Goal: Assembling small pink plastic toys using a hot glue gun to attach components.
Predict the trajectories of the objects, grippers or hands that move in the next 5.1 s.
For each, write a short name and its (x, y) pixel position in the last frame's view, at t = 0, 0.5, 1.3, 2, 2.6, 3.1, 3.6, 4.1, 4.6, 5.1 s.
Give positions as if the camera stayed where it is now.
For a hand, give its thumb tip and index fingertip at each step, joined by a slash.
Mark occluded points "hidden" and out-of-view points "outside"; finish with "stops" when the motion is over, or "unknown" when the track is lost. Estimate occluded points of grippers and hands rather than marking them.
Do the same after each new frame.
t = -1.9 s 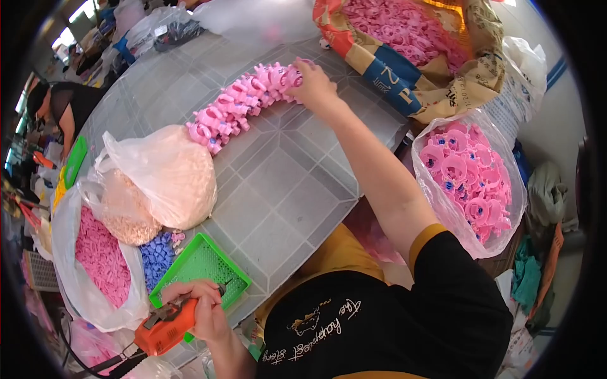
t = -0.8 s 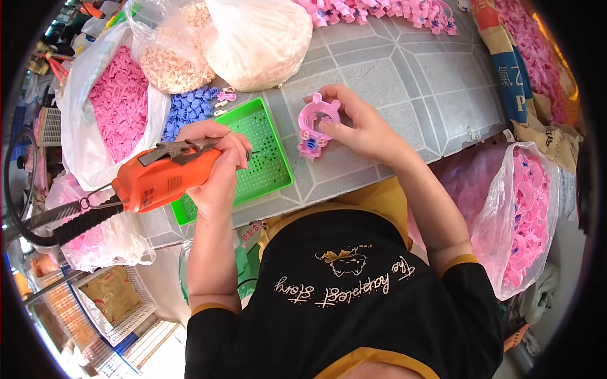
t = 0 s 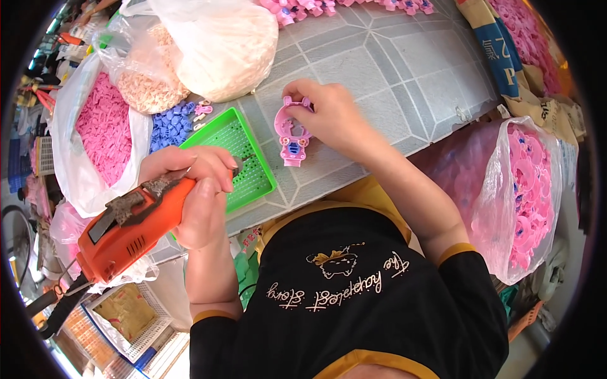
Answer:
orange electric screwdriver: (135, 227) (174, 182) (154, 207) (150, 218) (185, 189) (220, 156) (131, 198) (224, 172) (167, 194) (142, 210)
pink ring-shaped toy: (293, 131) (293, 130) (293, 132) (294, 132) (292, 131) (295, 110) (293, 132) (528, 200) hidden hidden
left hand: (206, 175)/(180, 149) (262, 143)/(245, 121) (226, 167)/(206, 143) (221, 172)/(200, 146) (283, 151)/(267, 116) (311, 141)/(307, 125) (214, 164)/(219, 152) (219, 163)/(213, 135) (245, 158)/(219, 120) (192, 174)/(164, 159)
right hand: (291, 106)/(290, 93) (293, 107)/(290, 96) (292, 108)/(290, 97) (295, 107)/(292, 96) (289, 108)/(289, 99) (288, 111)/(287, 103) (301, 113)/(294, 98) (544, 195)/(548, 184) (479, 93)/(490, 72) (432, 32)/(438, 35)

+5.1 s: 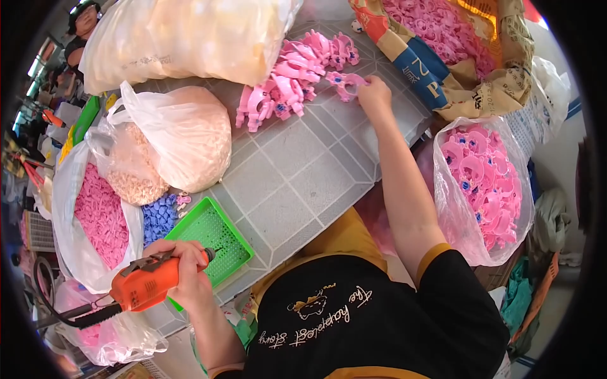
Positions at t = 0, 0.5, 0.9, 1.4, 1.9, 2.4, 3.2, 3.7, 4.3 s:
orange electric screwdriver: (152, 280) (144, 280) (127, 260) (130, 322) stops
pink ring-shaped toy: (346, 84) (333, 139) (333, 159) (333, 159) (333, 159) (333, 159) (333, 159) (333, 159) (323, 163)
pink ring-shaped toy: hidden (273, 127) (273, 127) (273, 127) (280, 136) (271, 180) (269, 182) (269, 182) (267, 176)
pink ring-shaped toy: hidden (242, 104) (242, 104) (247, 97) (256, 103) (246, 146) stops
pink ring-shaped toy: hidden hidden (338, 121) (337, 119) (337, 119) (337, 142) (344, 140) (344, 140) (341, 132)
bunch of pink ring-shaped toys: (294, 74) (294, 74) (294, 74) (316, 71) (314, 89) (306, 122) (309, 112) (311, 111) (313, 106)
left hand: (186, 249)/(163, 240) (181, 258)/(159, 238) (175, 255)/(169, 257) (271, 126)/(250, 106) (277, 122)/(265, 115) (268, 165)/(256, 166) (277, 217)/(271, 199) (280, 223)/(274, 205) (313, 193)/(312, 167)
right hand: (359, 79)/(366, 79) (347, 125)/(350, 113) (326, 135)/(331, 118) (313, 50)/(324, 34) (324, 70)/(316, 61) (309, 103)/(299, 91) (335, 54)/(330, 42) (336, 73)/(319, 64) (336, 129)/(349, 99)

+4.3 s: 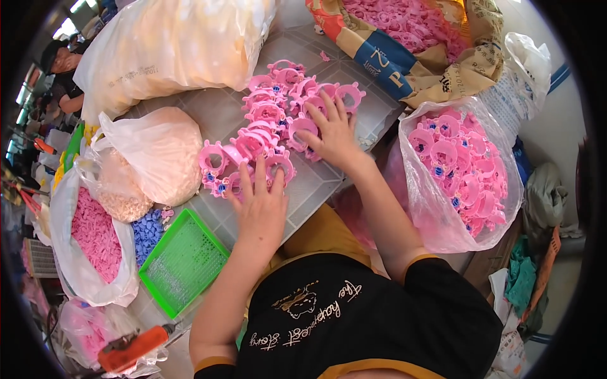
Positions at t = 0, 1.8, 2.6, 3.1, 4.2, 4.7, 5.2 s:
orange electric screwdriver: (135, 349) (125, 300) (142, 300) (146, 294) (172, 258) (151, 276) (153, 282)
pink ring-shaped toy: (279, 169) (236, 222) (229, 228) (231, 225) (231, 221) (225, 236) (226, 237)
pink ring-shaped toy: (237, 186) (238, 169) stops
pink ring-shaped toy: (304, 135) (301, 118) stops
left hand: (283, 198)/(279, 173) (162, 290)/(145, 272) (177, 276)/(164, 266) (186, 278)/(169, 261) (221, 238)/(209, 228) (191, 256)/(178, 248) (192, 262)/(178, 251)
right hand: (301, 134)/(311, 103) (255, 198)/(259, 193) (241, 205)/(237, 195) (241, 206)/(239, 196) (241, 205)/(238, 197) (231, 217)/(225, 212) (231, 218)/(226, 213)

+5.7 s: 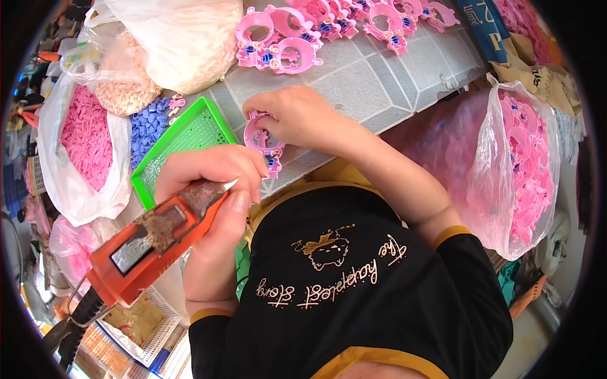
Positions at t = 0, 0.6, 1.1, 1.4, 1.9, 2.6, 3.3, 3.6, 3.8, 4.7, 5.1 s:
orange electric screwdriver: (154, 243) (174, 215) (171, 191) (189, 178) (126, 239) (125, 219) (112, 251) (127, 219) (137, 205) (126, 200) (132, 203)
pink ring-shaped toy: (264, 141) (259, 142) (484, 106) (548, 197) hidden hidden hidden hidden hidden hidden hidden
pink ring-shaped toy: (292, 56) (292, 56) (292, 56) (292, 56) (292, 56) (276, 118) (264, 130) (262, 134) stops
left hand: (243, 196)/(224, 163) (261, 174)/(249, 153) (159, 186)/(138, 157) (175, 174)/(165, 162) (183, 197)/(162, 172) (170, 183)/(152, 166) (166, 200)/(141, 177) (203, 175)/(180, 149) (210, 161)/(192, 140) (183, 166)/(168, 137) (186, 162)/(168, 146)
right hand: (260, 121)/(254, 112) (259, 122)/(253, 112) (502, 112)/(511, 89) (555, 195)/(565, 196) (366, 78)/(376, 60) (295, 92)/(288, 71) (268, 106)/(258, 92) (269, 108)/(255, 103) stops

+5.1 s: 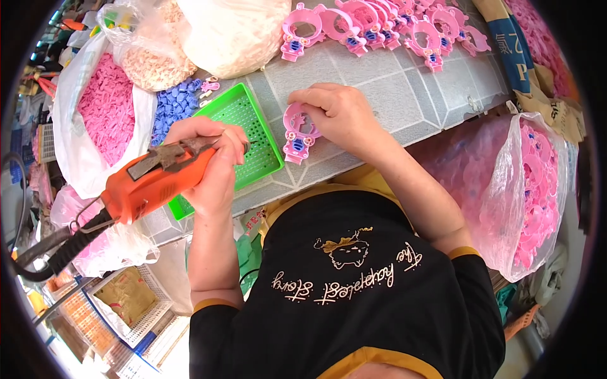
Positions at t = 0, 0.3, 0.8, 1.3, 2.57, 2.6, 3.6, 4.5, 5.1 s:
orange electric screwdriver: (159, 179) (147, 221) (214, 182) (151, 196) (134, 196) (132, 198) (136, 199) (208, 183) (165, 193)
pink ring-shaped toy: (301, 131) (300, 130) (302, 123) (314, 126) hidden hidden hidden hidden hidden
pink ring-shaped toy: (301, 31) (301, 31) (301, 31) (301, 31) (301, 31) (301, 31) (308, 123) (305, 125) (303, 125)
left hand: (226, 144)/(209, 125) (246, 168)/(221, 142) (307, 156)/(302, 140) (242, 161)/(220, 121) (204, 159)/(182, 133) (200, 159)/(179, 133) (207, 155)/(187, 128) (299, 150)/(290, 138) (246, 160)/(230, 135)
right hand: (306, 105)/(296, 96) (305, 105)/(295, 99) (307, 108)/(292, 101) (322, 104)/(310, 91) (312, 11)/(309, 7) (313, 14)/(310, 11) (307, 101)/(304, 87) (306, 101)/(301, 90) (301, 103)/(299, 92)

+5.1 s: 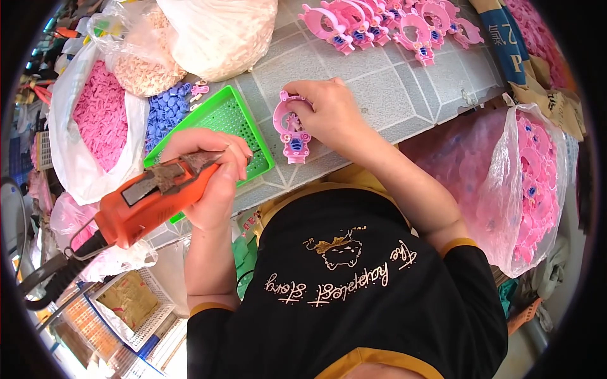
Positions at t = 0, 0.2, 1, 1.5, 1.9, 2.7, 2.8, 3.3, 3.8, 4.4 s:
orange electric screwdriver: (154, 199) (151, 200) (154, 311) stops
pink ring-shaped toy: (293, 126) (295, 125) (291, 128) (326, 109) (355, 97) (334, 96) (328, 98) (306, 107) (293, 112) (296, 103)
left hand: (230, 164)/(214, 140) (227, 167)/(210, 142) (291, 105)/(292, 89) (313, 92)/(308, 82) (311, 88)/(309, 82) (295, 86)/(310, 72) (300, 89)/(318, 79) (310, 109)/(323, 100) (292, 114)/(300, 89) (300, 99)/(302, 86)
right hand: (290, 104)/(288, 93) (292, 103)/(289, 92) (341, 135)/(351, 117) (347, 122)/(340, 104) (380, 106)/(369, 88) (359, 113)/(346, 91) (352, 113)/(341, 94) (323, 120)/(310, 104) (310, 117)/(292, 106) (314, 105)/(295, 95)

